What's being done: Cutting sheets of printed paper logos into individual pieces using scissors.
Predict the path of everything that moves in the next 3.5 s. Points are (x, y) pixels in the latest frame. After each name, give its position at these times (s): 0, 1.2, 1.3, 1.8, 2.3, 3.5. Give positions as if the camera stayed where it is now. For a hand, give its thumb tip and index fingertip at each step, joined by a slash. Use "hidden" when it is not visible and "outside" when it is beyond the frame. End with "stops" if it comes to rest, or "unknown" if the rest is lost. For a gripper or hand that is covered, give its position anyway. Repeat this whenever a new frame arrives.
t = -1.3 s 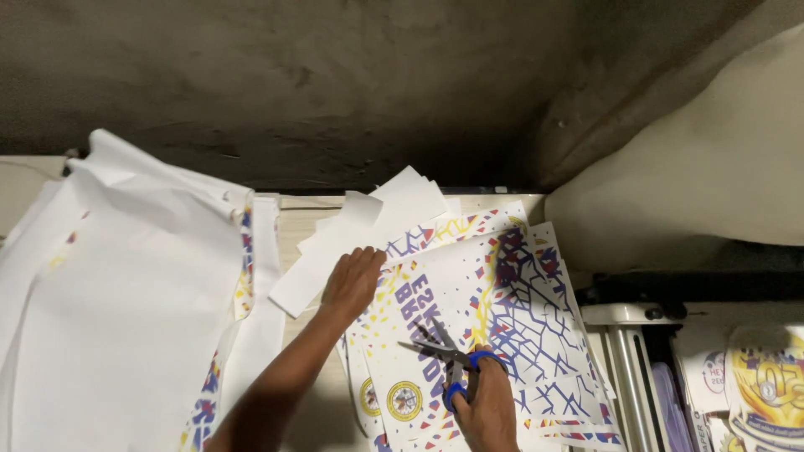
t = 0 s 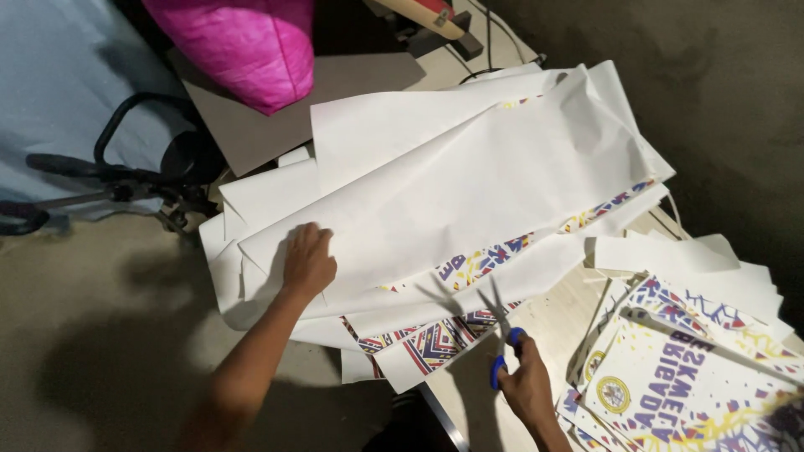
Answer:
blue-handled scissors: (505, 329) (503, 162) (549, 140) outside outside outside
long paper sheet with printed logos: (446, 195) (426, 185) (450, 156) (646, 104) outside outside
left hand: (333, 258)/(328, 232) (318, 340)/(325, 330) (324, 331)/(328, 323) (392, 278)/(399, 263) (406, 228)/(419, 221) outside
right hand: (500, 362)/(518, 336) (486, 177)/(499, 174) (529, 152)/(540, 153) outside outside outside

